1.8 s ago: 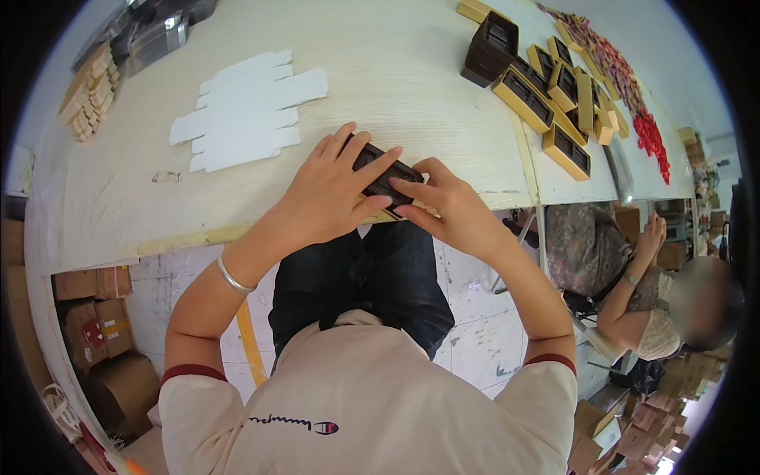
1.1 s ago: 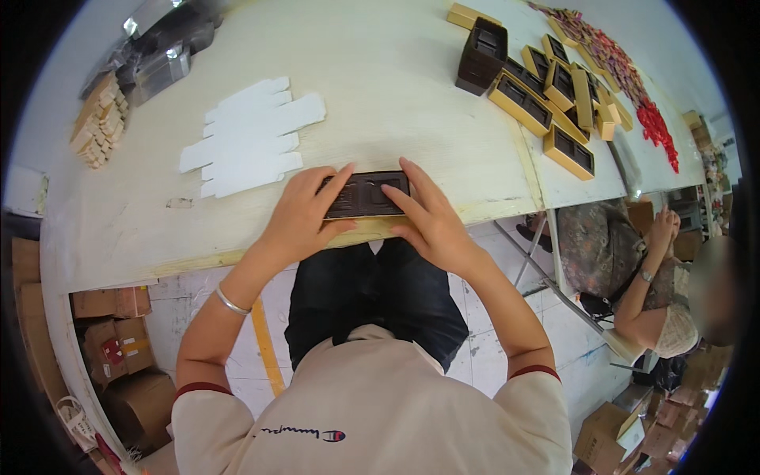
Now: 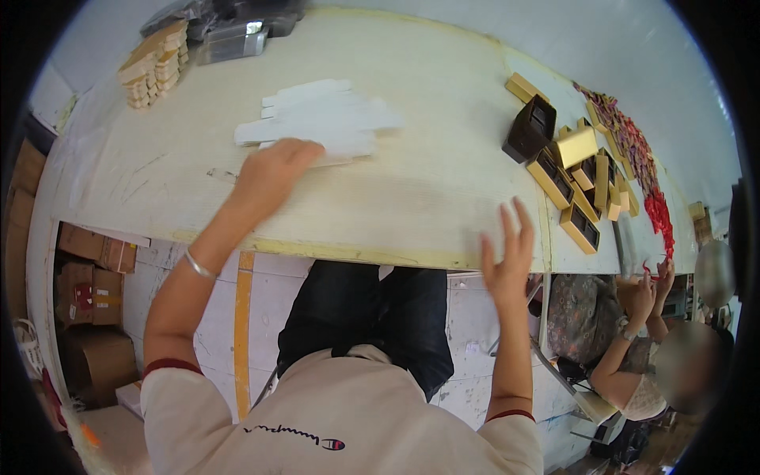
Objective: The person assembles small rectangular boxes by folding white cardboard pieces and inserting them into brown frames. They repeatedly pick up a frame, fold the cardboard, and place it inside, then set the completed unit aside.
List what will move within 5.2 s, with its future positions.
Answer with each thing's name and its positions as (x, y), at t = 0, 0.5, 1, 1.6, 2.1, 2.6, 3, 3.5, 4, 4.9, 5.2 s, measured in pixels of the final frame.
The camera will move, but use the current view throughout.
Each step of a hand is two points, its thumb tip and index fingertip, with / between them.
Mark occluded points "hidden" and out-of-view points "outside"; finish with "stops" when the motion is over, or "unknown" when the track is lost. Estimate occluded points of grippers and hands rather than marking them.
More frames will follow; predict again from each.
white and gold cardboard box blank: (318, 123) (403, 217) (415, 222) (424, 233) (428, 244) (433, 235) (433, 235) (444, 240) (443, 232) (440, 217) (440, 215)
left hand: (309, 161)/(313, 152) (404, 253)/(401, 241) (394, 242)/(397, 218) (391, 210)/(426, 174) (408, 203)/(431, 197) (413, 215)/(418, 217) (407, 251)/(404, 236) (411, 286)/(425, 244) (423, 278)/(430, 256) (430, 248)/(432, 227) (428, 252)/(426, 239)
right hand: (483, 235)/(496, 210) (418, 269)/(422, 248) (416, 249)/(420, 248) (436, 299)/(440, 269) (435, 290)/(438, 273) (427, 271)/(429, 258) (439, 251)/(442, 246) (437, 285)/(440, 265) (428, 275)/(439, 270) (435, 256)/(443, 239) (430, 262)/(438, 245)

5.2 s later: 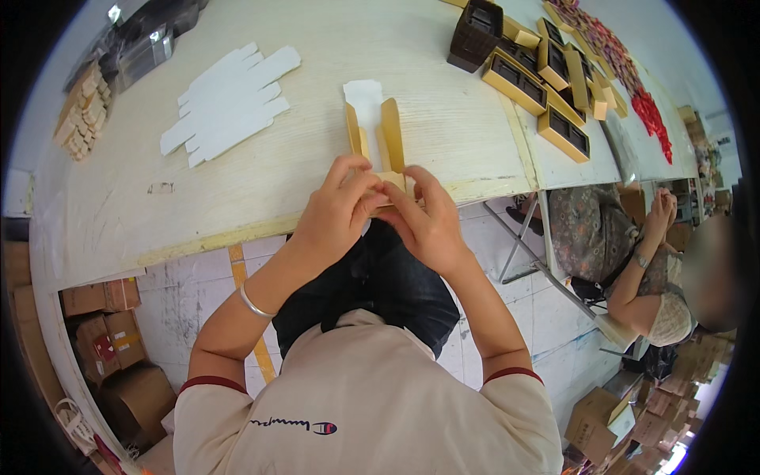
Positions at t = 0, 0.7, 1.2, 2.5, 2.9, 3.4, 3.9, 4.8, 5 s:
white and gold cardboard box blank: (378, 152) (349, 165) (336, 175) (329, 166) (330, 161) (343, 166) (343, 158) (341, 181) (344, 183)
brown plastic insert tray: hidden hidden (479, 15) (479, 15) (479, 15) (479, 15) (487, 14) (347, 158) (353, 156)
left hand: (380, 198)/(374, 183) (360, 216)/(361, 192) (324, 223)/(331, 210) (339, 204)/(337, 179) (345, 213)/(337, 203) (327, 214)/(314, 192) (331, 191)/(307, 135) (341, 199)/(336, 126) (365, 210)/(345, 120)
right hand: (388, 208)/(389, 186) (379, 220)/(370, 204) (387, 215)/(364, 189) (358, 203)/(358, 172) (355, 212)/(354, 200) (421, 119)/(420, 84) (490, 28)/(504, 28) (390, 196)/(374, 161) (389, 184)/(375, 156)

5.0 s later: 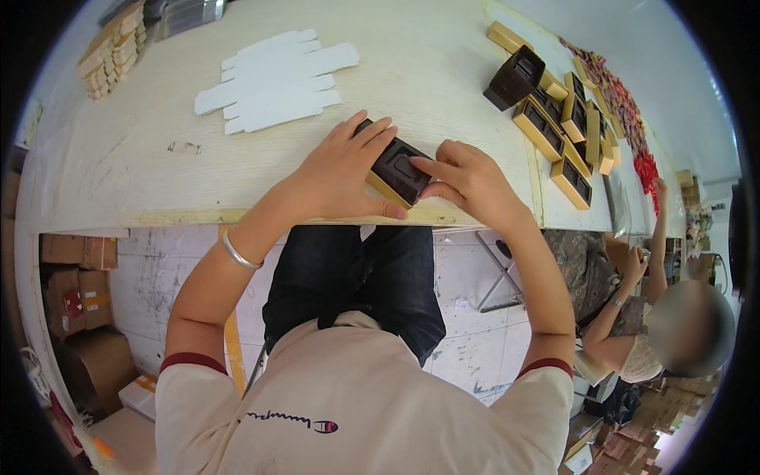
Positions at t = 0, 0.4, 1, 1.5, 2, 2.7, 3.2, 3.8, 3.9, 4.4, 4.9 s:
white and gold cardboard box blank: (387, 186) (377, 177) (366, 186) (364, 196) (599, 98) (575, 85) stops
brown plastic insert tray: (398, 164) (381, 167) (368, 171) (374, 184) hidden hidden hidden hidden hidden hidden hidden
white and gold cardboard box blank: (277, 81) (277, 81) (277, 81) (277, 81) (277, 76) (283, 51) (393, 173) (390, 170) (395, 170) (390, 205) (392, 191)
left hand: (392, 216)/(390, 128) (377, 209)/(403, 148) (374, 206)/(389, 156) (336, 144)/(341, 106) (262, 120)/(265, 110) (246, 91)/(242, 93) (386, 204)/(391, 189) (371, 198)/(369, 184) (369, 211)/(363, 186) (362, 169)/(375, 156) (371, 162)/(388, 156)
right hand: (423, 196)/(416, 169) (413, 205)/(394, 179) (371, 234)/(387, 179) (386, 236)/(401, 194) (598, 133)/(617, 112) (482, 209)/(502, 178) (408, 221)/(418, 200) (400, 201)/(406, 203) (396, 202)/(402, 206) (436, 247)/(434, 220) (400, 230)/(392, 211)

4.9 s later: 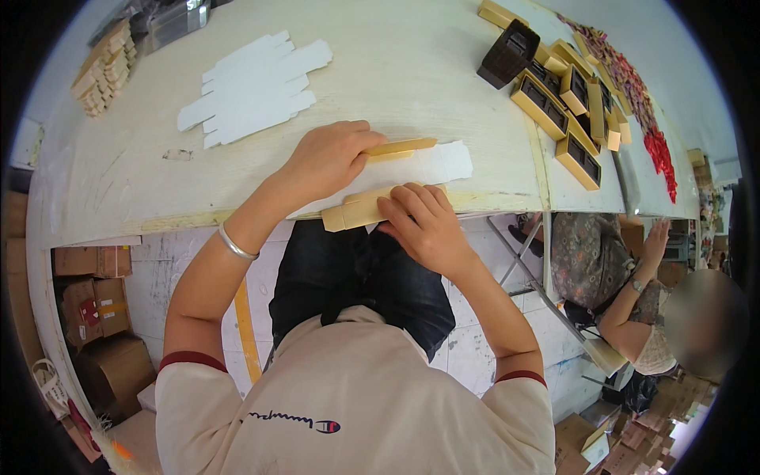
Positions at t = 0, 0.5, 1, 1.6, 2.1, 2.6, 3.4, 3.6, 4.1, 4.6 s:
white and gold cardboard box blank: (382, 180) (384, 176) (395, 176) (397, 165) (396, 154) (390, 146) (394, 146) (408, 148) (390, 181) (377, 165)
left hand: (361, 153)/(378, 144) (363, 205)/(351, 185) (361, 238)/(383, 184) (391, 217)/(383, 200) (391, 204)/(390, 183) (389, 193)/(384, 156) (370, 197)/(367, 183) (363, 186)/(361, 172) (351, 179)/(356, 164) (379, 204)/(378, 189)
right hand: (395, 220)/(385, 201) (425, 191)/(423, 184) (399, 236)/(403, 211) (395, 217)/(405, 202) (399, 224)/(394, 199) (407, 194)/(401, 164) (401, 196)/(398, 185) (406, 184)/(404, 176) (432, 212)/(410, 189) (394, 204)/(398, 197)

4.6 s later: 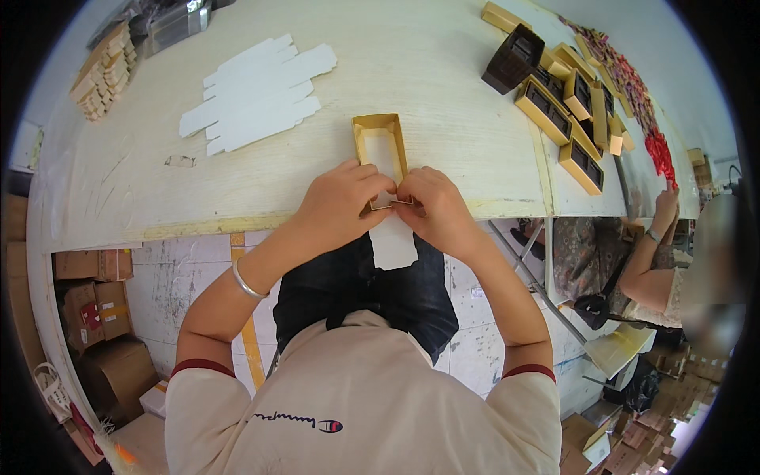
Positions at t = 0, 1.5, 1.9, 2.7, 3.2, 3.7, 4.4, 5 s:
white and gold cardboard box blank: (384, 172) (384, 161) (377, 171) (391, 158) (396, 190) (389, 189) (392, 173) (395, 173)
brown plastic insert tray: (524, 46) (524, 46) (524, 46) (534, 24) (411, 168) (403, 176) (396, 160) (399, 155)
left hand: (385, 210)/(385, 195) (376, 221)/(380, 197) (350, 194)/(384, 130) (368, 188)/(361, 130) (372, 194)/(386, 131) (365, 184)/(390, 136) (394, 206)/(413, 143) (391, 178)/(417, 139)
right hand: (400, 211)/(404, 203) (398, 211)/(389, 205) (429, 194)/(412, 188) (557, 38)/(554, 50) (466, 156)/(457, 167) (448, 216)/(435, 164) (432, 195)/(410, 169) (417, 195)/(419, 161)

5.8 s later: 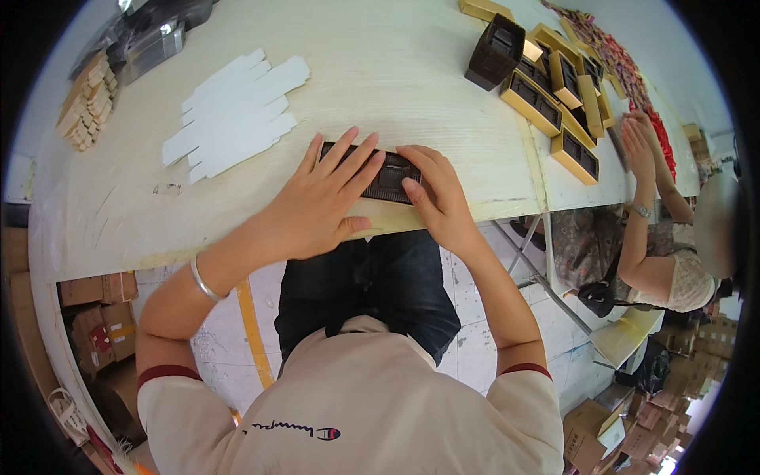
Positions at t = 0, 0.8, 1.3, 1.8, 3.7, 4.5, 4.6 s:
white and gold cardboard box blank: (369, 184) (365, 179) (367, 179) (566, 95) (548, 48) stops
brown plastic insert tray: (372, 173) (367, 166) (368, 166) (578, 89) (552, 40) stops
white and gold cardboard box blank: (235, 114) (235, 114) (235, 114) (235, 114) (320, 143) (311, 120) (301, 120)
white and gold cardboard box blank: hidden hidden hidden hidden (330, 209) (414, 166) (399, 170)
left hand: (363, 217)/(378, 153) (347, 176)/(357, 141) (346, 148)/(356, 136) (252, 162)/(240, 124) (295, 203)/(297, 196) (345, 197)/(345, 141) (330, 206)/(338, 150)
right hand: (398, 188)/(404, 145) (382, 203)/(389, 159) (377, 201)/(388, 148) (563, 114)/(593, 97) (364, 197)/(355, 179) (460, 223)/(457, 213) (441, 225)/(438, 215)

